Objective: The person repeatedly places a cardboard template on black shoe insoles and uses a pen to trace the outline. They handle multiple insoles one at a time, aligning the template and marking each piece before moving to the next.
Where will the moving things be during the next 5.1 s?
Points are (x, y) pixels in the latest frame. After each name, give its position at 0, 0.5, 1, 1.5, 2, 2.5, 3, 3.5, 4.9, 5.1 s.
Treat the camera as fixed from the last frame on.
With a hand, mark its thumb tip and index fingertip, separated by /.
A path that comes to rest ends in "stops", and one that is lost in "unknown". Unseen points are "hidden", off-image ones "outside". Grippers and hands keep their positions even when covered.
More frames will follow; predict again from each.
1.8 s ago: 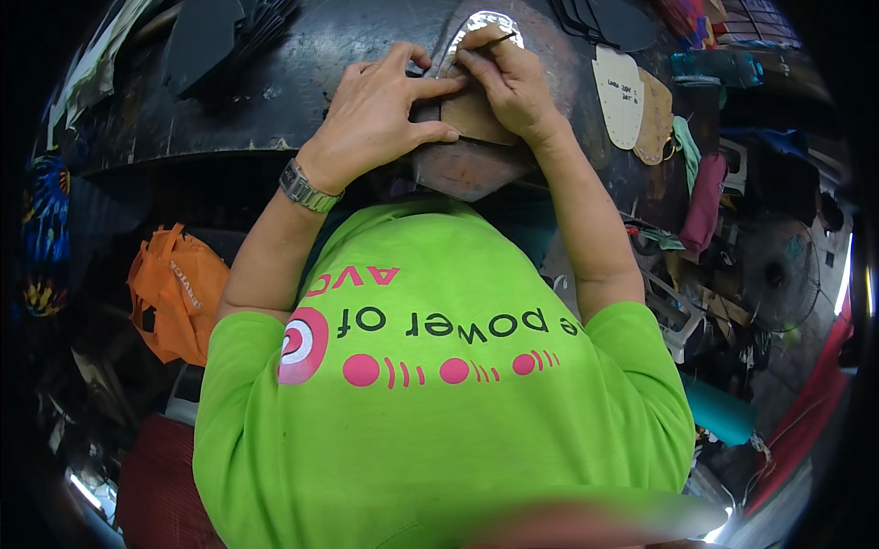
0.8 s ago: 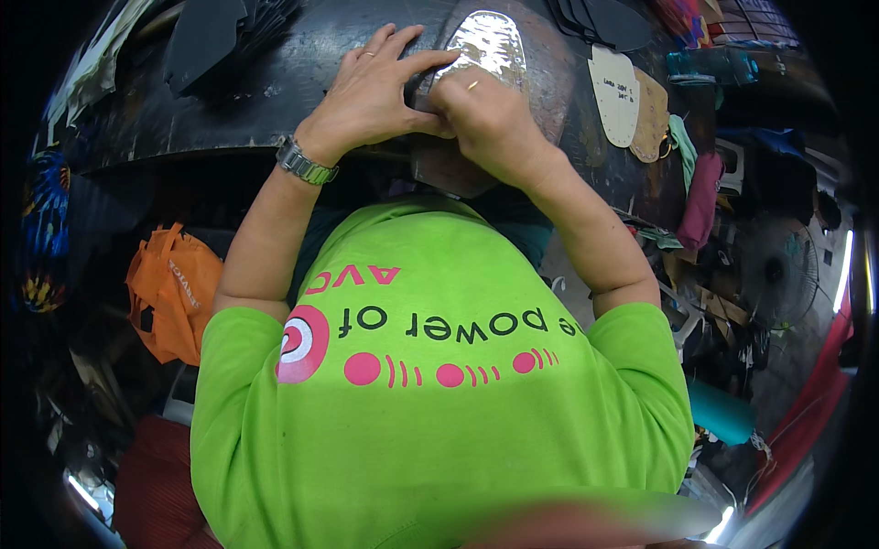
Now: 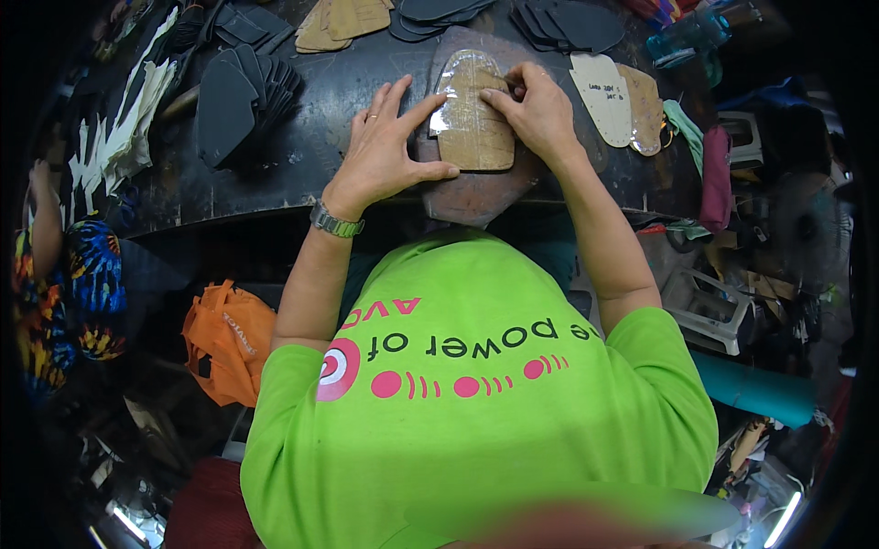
taped brown cardboard template: (474, 113) (514, 78) (488, 95) (488, 94) (483, 94) (471, 91) (474, 88) (474, 91) (489, 134) (486, 137)
thin marking pen: hidden hidden hidden (539, 63) (547, 57) (573, 77) (516, 102) (489, 117) hidden hidden
left hand: (448, 175)/(440, 93) (436, 158)/(416, 92) (440, 149)/(420, 93) (438, 150)/(423, 98) (443, 131)/(433, 90) (433, 119)/(428, 80) (442, 132)/(439, 85) (447, 135)/(450, 98) (447, 148)/(453, 136) (452, 152)/(449, 144)
right hand: (496, 88)/(510, 82) (543, 55)/(544, 49) (518, 70)/(526, 65) (523, 69)/(526, 63) (525, 71)/(529, 60) (564, 69)/(542, 54) (494, 112)/(496, 88) (479, 125)/(484, 108) (499, 123)/(491, 104) (496, 126)/(487, 108)

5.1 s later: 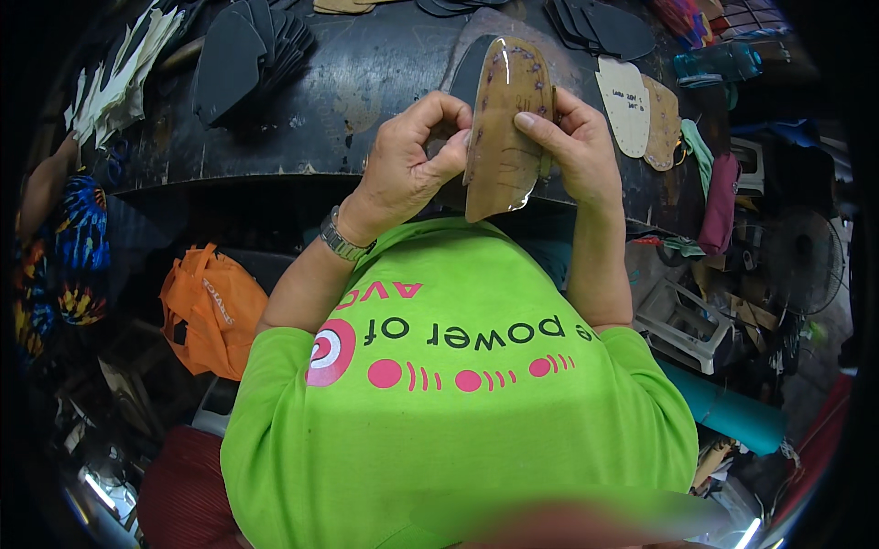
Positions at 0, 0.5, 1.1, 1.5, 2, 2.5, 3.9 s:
taped brown cardboard template: (507, 126) (545, 121) (506, 138) (511, 251) (511, 240) (516, 204) (520, 62)
thin marking pen: hidden (600, 100) (561, 78) (536, 66) (507, 72) (553, 66) hidden
left hand: (471, 137)/(467, 128) (481, 185)/(469, 183) (463, 164)/(469, 127) (457, 228)/(474, 220) (454, 224)/(471, 216) (451, 203)/(463, 181) (224, 69)/(198, 54)
right hand: (519, 117)/(511, 97) (573, 113)/(560, 87) (547, 88)/(536, 88) (534, 57)/(506, 64) (487, 75)/(485, 68) (568, 54)/(550, 52) (546, 70)/(545, 61)

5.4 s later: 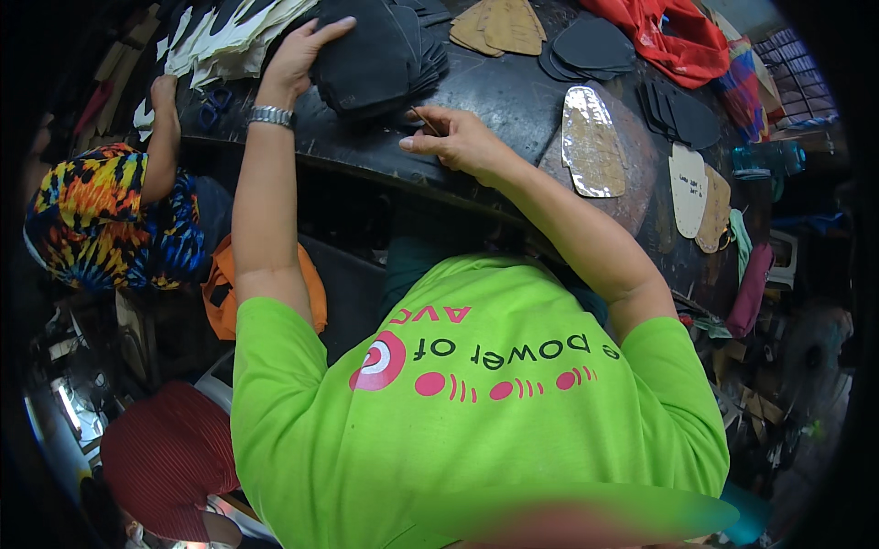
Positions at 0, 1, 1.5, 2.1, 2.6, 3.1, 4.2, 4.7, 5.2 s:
taped brown cardboard template: (592, 141) (592, 141) (592, 141) (592, 141) (592, 141) (592, 141) (592, 141) (592, 141) (627, 144)
thin marking pen: (427, 124) (437, 115) hidden hidden hidden hidden hidden (666, 143) (630, 160)
stack of black insoles with teal underside: (374, 55) (375, 45) (458, 85) (492, 115) (474, 109) (389, 42) (468, 50) stops
left hand: (346, 25)/(348, 20) (355, 25)/(344, 2) (420, 114)/(400, 78) (468, 148)/(470, 99) (443, 154)/(454, 138) (368, 52)/(351, 37) (438, 94)/(430, 22) (518, 137)/(520, 96) (583, 137)/(590, 86)
right hand: (401, 147)/(406, 122) (406, 140)/(412, 112) (508, 105)/(498, 75) (510, 122)/(505, 81) (523, 121)/(519, 91) (401, 18)/(416, 11) (489, 32)/(522, 36) (650, 139)/(654, 136) (601, 172)/(629, 150)

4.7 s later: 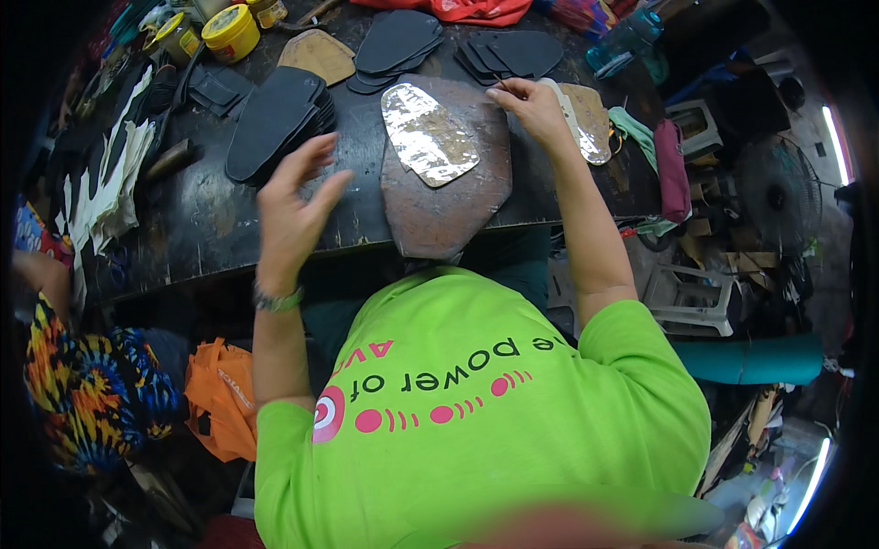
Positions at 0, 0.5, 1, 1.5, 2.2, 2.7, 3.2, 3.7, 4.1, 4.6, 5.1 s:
taped brown cardboard template: (429, 133) (433, 126) (394, 87) (278, 53) (289, 55) stops
thin marking pen: (505, 88) (474, 126) (464, 117) (447, 125) (439, 129) (442, 130) (442, 127) (441, 129) (436, 129) (451, 124) (490, 112)
stack of black insoles: (396, 48) (396, 48) (396, 48) (396, 48) (396, 48) (396, 48) (396, 39) (393, 42) (400, 30) (388, 9) (450, 157)
left hand: (346, 176)/(331, 138) (417, 134)/(399, 84) (350, 78)/(353, 63) (252, 48)/(241, 33) (424, 188)/(413, 135) (389, 78)/(384, 75) (396, 56)/(363, 38) (392, 56)/(350, 46) (392, 44)/(364, 29) (390, 21)/outside (416, 161)/(417, 130)
right hand: (486, 95)/(493, 88) (450, 154)/(470, 116) (454, 108)/(450, 104) (434, 128)/(435, 120) (433, 133)/(433, 123) (432, 133)/(432, 126) (433, 131)/(431, 124) (435, 132)/(432, 126) (433, 133)/(430, 126) (439, 126)/(436, 115) (507, 95)/(479, 99)

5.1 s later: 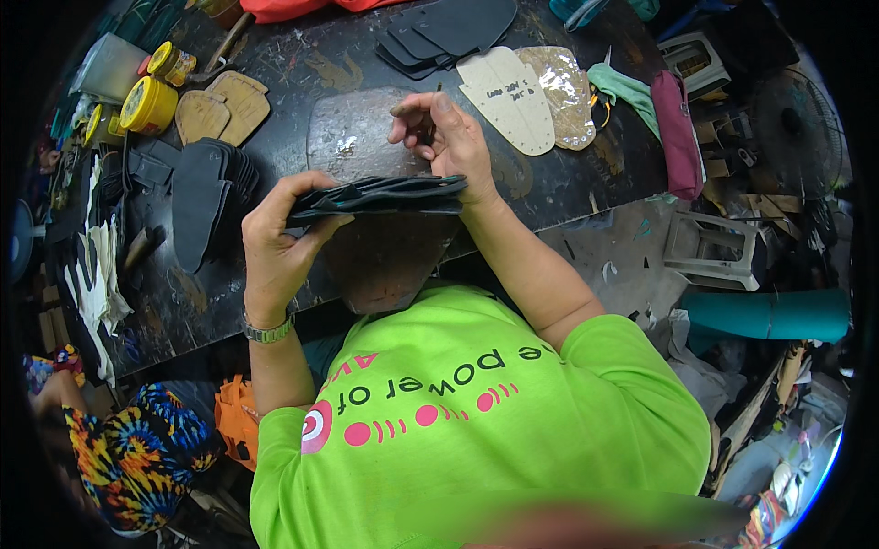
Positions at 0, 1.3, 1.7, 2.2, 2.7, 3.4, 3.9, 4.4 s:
stack of black insoles: (376, 198) (350, 196) (356, 193) (349, 179) (351, 156) (312, 58) (320, 60) (322, 60)
left hand: (342, 211)/(329, 180) (327, 226)/(296, 187) (323, 225)/(306, 187) (320, 204)/(300, 165) (325, 173)/(322, 147) (296, 69)/(272, 67) (308, 71)/(256, 68) (312, 69)/(264, 66)
right hand: (433, 98)/(402, 110) (375, 206)/(367, 150) (377, 199)/(375, 128) (395, 140)/(399, 102) (402, 119)/(412, 92) (559, 98)/(594, 88) (512, 112)/(551, 79) (494, 124)/(524, 101)

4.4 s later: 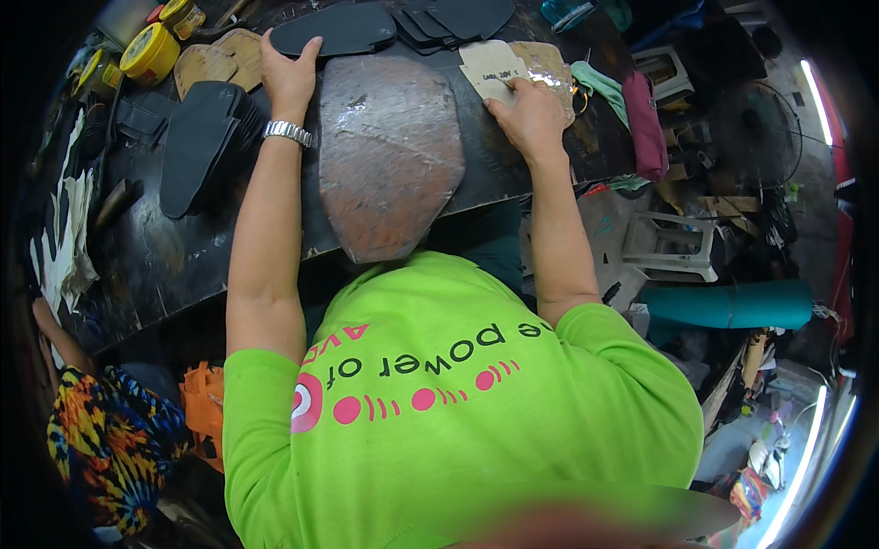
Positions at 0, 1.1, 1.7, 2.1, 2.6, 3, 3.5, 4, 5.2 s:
cream and brown labelled cardboard template: (494, 74) (482, 96) (498, 51) (418, 112) (418, 96) (416, 97) (412, 98) (420, 98) (597, 62)
right hand: (485, 105)/(512, 88) (482, 84)/(512, 70) (493, 77)/(501, 58) (466, 96)/(477, 74) (472, 95)/(476, 82) (474, 95)/(477, 83) (470, 98)/(473, 84) (478, 97)/(481, 83) (587, 78)/(581, 80)

